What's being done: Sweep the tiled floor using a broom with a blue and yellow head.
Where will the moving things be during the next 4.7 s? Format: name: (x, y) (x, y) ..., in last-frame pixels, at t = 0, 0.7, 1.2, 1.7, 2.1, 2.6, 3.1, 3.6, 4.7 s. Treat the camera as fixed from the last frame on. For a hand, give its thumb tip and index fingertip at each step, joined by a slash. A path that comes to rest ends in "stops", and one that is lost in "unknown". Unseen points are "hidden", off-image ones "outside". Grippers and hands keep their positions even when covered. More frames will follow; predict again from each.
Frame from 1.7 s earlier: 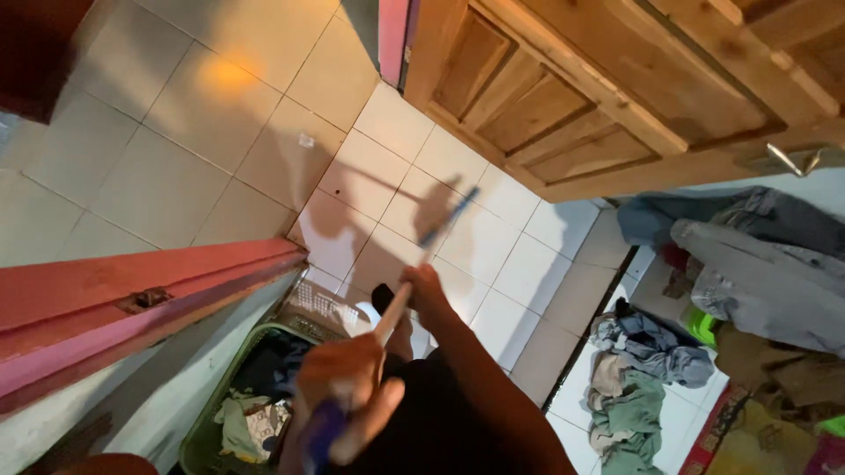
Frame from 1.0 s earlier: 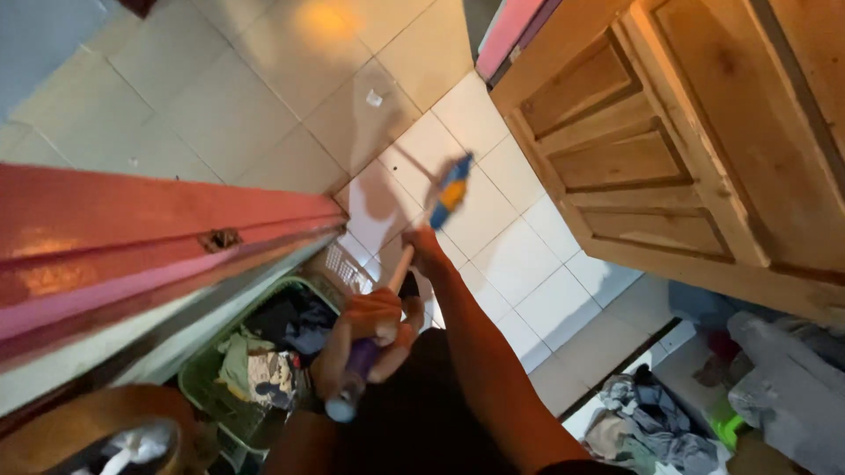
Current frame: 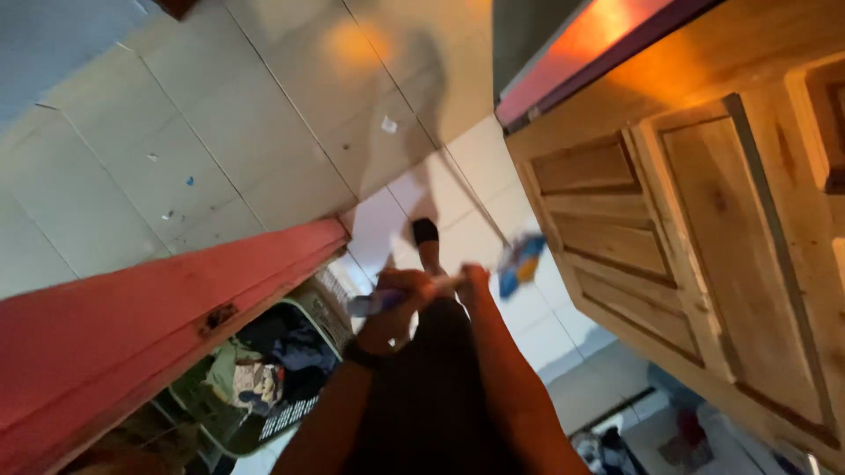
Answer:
broom with blue and yellow head: (456, 281) (376, 188) (416, 198) (384, 164) (367, 254) (456, 403) (455, 455) (438, 387) (442, 340)
left hand: (437, 291)/(424, 304) (378, 225)/(359, 249) (347, 242)/(347, 248) (411, 227)/(385, 245) (424, 386)/(400, 436) outside (519, 457)/outside outside (517, 474)/outside
right hand: (459, 270)/(465, 273) (363, 192)/(370, 188) (418, 188)/(420, 190) (384, 165)/(383, 153) (372, 216)/(381, 220) (457, 326)/(452, 321) (448, 406)/(441, 400) (428, 338)/(422, 334) (430, 294)/(426, 289)

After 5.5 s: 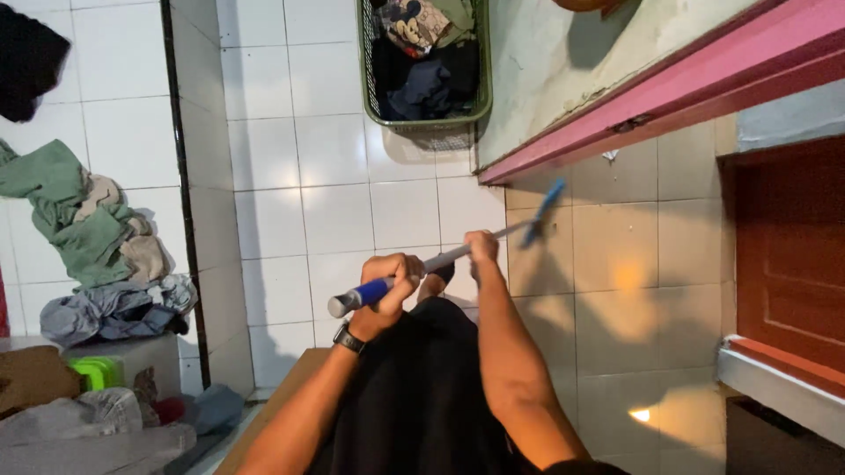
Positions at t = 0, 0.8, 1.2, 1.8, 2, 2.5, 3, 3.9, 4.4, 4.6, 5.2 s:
broom with blue and yellow head: (465, 251) (450, 293) (571, 291) (659, 301) (672, 319) (619, 321) (704, 164) (686, 374) (756, 287) (825, 262) outside
left hand: (413, 281)/(396, 291) (536, 421)/(506, 405) (622, 378)/(588, 373) (791, 429)/(754, 409) (797, 378)/(763, 349) (687, 313)/(672, 296) (805, 225)/(821, 210) (752, 346)/(747, 338) outside outside outside
right hand: (468, 238)/(475, 243) (445, 283)/(445, 278) (553, 297)/(552, 276) (589, 276)/(588, 279) (605, 303)/(601, 300) (580, 321)/(576, 323) (619, 158)/(624, 161) (640, 370)/(640, 372) (679, 267)/(666, 267) (717, 224)/(710, 227) (781, 315)/(753, 312)

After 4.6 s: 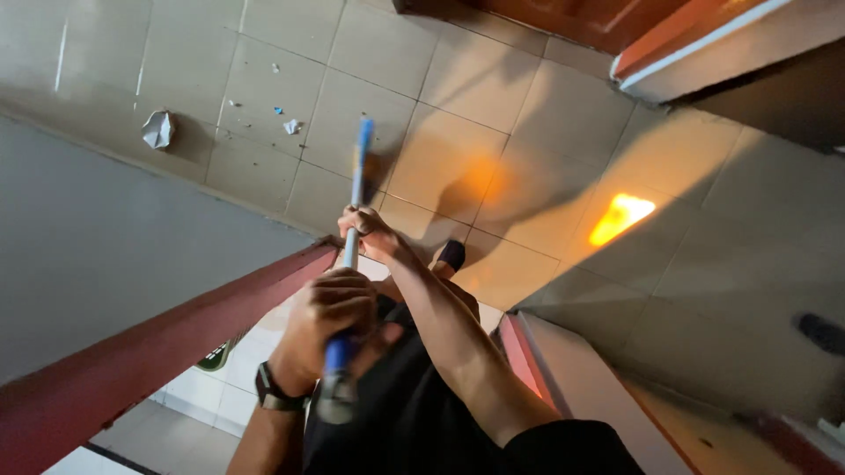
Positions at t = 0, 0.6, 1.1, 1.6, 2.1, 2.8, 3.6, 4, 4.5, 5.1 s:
broom with blue and yellow head: (353, 235) (451, 206) (419, 180) (254, 98) outside outside (309, 28) (147, 29) (118, 26) outside
left hand: (387, 330)/(353, 332) (385, 246)/(354, 255) (363, 214)/(361, 198) (278, 137)/(277, 120) outside outside outside outside/(1, 18) outside outside
right hand: (344, 222)/(349, 224) (465, 199)/(464, 206) (436, 177)/(443, 183) (294, 129)/(290, 124) (386, 34)/(386, 44) (342, 21)/(354, 38) (366, 58)/(379, 74) (214, 42)/(221, 49) (208, 28)/(217, 46) (205, 8)/outside

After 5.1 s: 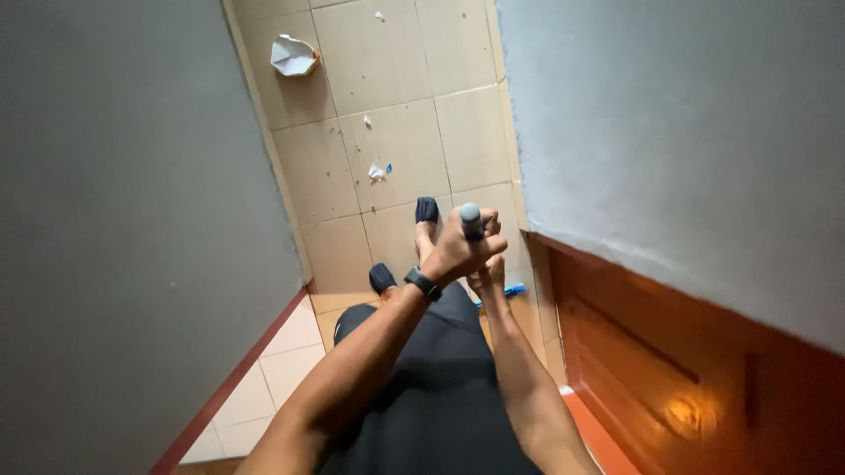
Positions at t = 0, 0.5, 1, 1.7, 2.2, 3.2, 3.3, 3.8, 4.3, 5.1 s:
broom with blue and yellow head: (478, 244) (465, 101) (471, 91) (474, 139) (493, 38) (467, 397) (466, 401) (449, 301) (441, 281) (386, 386)
small white paper scrap: (376, 173) (376, 173) (376, 173) (376, 173) (376, 173) (376, 173) (376, 173) (376, 173) (321, 196) outside
left hand: (500, 242)/(477, 243) (485, 133)/(466, 125) (535, 198)/(517, 179) (504, 110)/(479, 104) (556, 127)/(555, 113) (575, 345)/(578, 344) (546, 349)/(549, 348) (504, 360)/(497, 376) (481, 382)/(499, 402) (391, 347)/(404, 359)
right hand: (458, 251)/(469, 245) (445, 108)/(454, 118) (439, 127)/(441, 107) (463, 146)/(464, 141) (472, 48)/(482, 54) (464, 387)/(467, 375) (466, 390)/(467, 378) (449, 269)/(445, 264) (436, 246)/(441, 235) (394, 370)/(394, 358)

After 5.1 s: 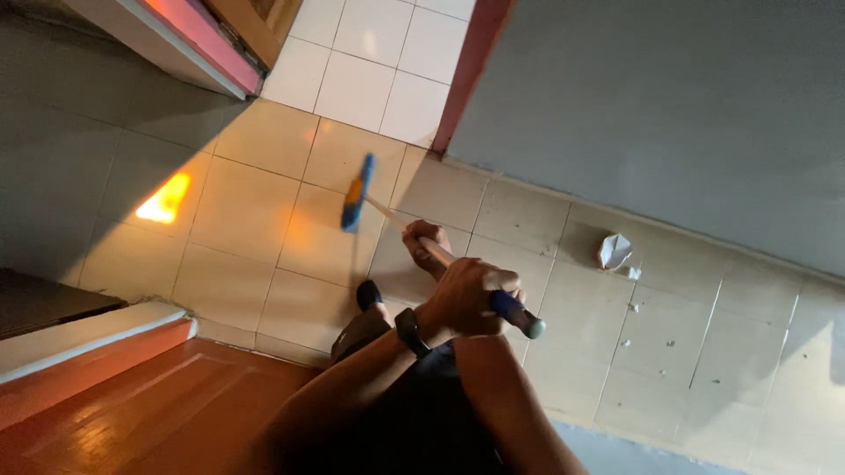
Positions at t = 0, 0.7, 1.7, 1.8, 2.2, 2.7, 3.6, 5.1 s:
broom with blue and yellow head: (426, 243) (588, 233) (424, 203) (440, 211) (504, 226) (537, 241) (681, 242) (654, 335)
crumpled white paper container: (614, 252) (700, 225) (793, 337) stops
left hand: (520, 302)/(505, 308) (574, 237)/(556, 243) (509, 250)/(505, 251) (507, 251)/(495, 255) (485, 228)/(462, 234) (540, 253)/(512, 261) (818, 289)/(801, 285) (788, 429)/(785, 420)
right hand: (404, 238)/(410, 240) (561, 239)/(568, 245) (398, 202)/(402, 207) (413, 208)/(416, 212) (495, 238)/(499, 239) (513, 244)/(521, 245) (607, 248)/(611, 253) (596, 316)/(601, 320)

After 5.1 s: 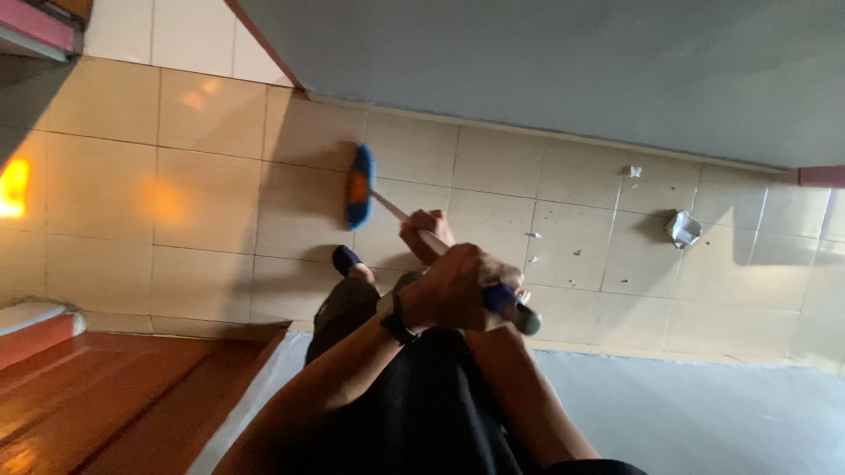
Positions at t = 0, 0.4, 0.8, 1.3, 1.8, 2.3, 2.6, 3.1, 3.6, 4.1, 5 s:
broom with blue and yellow head: (425, 235) (531, 253) (535, 233) (421, 166) (415, 120) (470, 151) (476, 122) (563, 138) (680, 168) (692, 165) (713, 214)
left hand: (516, 304)/(511, 296) (535, 293)/(524, 297) (525, 255)/(495, 264) (517, 211)/(502, 216) (462, 131)/(439, 127) (417, 127)/(395, 141) (527, 81)/(498, 93) (668, 179)/(662, 176) (772, 203)/(759, 195) (733, 165)/(715, 164) (838, 277)/(812, 259)
right hand: (397, 228)/(405, 233) (503, 250)/(507, 253) (498, 232)/(499, 230) (376, 177)/(386, 169) (411, 125)/(399, 132) (472, 161)/(474, 164) (475, 162)/(474, 163) (522, 144)/(524, 143) (611, 177)/(621, 183) (637, 174)/(640, 174) (635, 204)/(641, 209)

